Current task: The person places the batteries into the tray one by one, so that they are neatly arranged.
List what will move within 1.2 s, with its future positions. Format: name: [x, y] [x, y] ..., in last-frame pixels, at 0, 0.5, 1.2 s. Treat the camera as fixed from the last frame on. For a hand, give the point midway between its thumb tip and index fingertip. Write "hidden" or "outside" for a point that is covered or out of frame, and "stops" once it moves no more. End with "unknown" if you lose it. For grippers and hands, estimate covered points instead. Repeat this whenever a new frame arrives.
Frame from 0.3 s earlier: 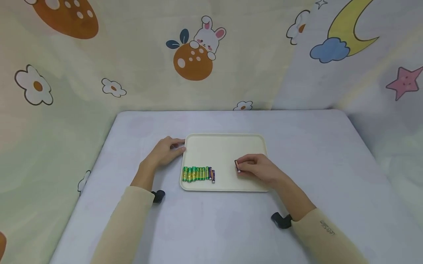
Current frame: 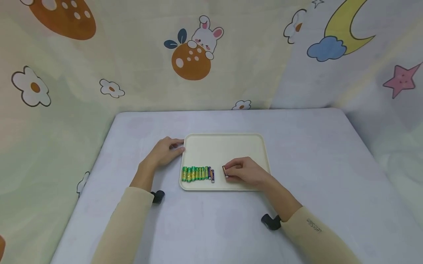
dark blue and red battery: [225, 172] [217, 174] [215, 174]

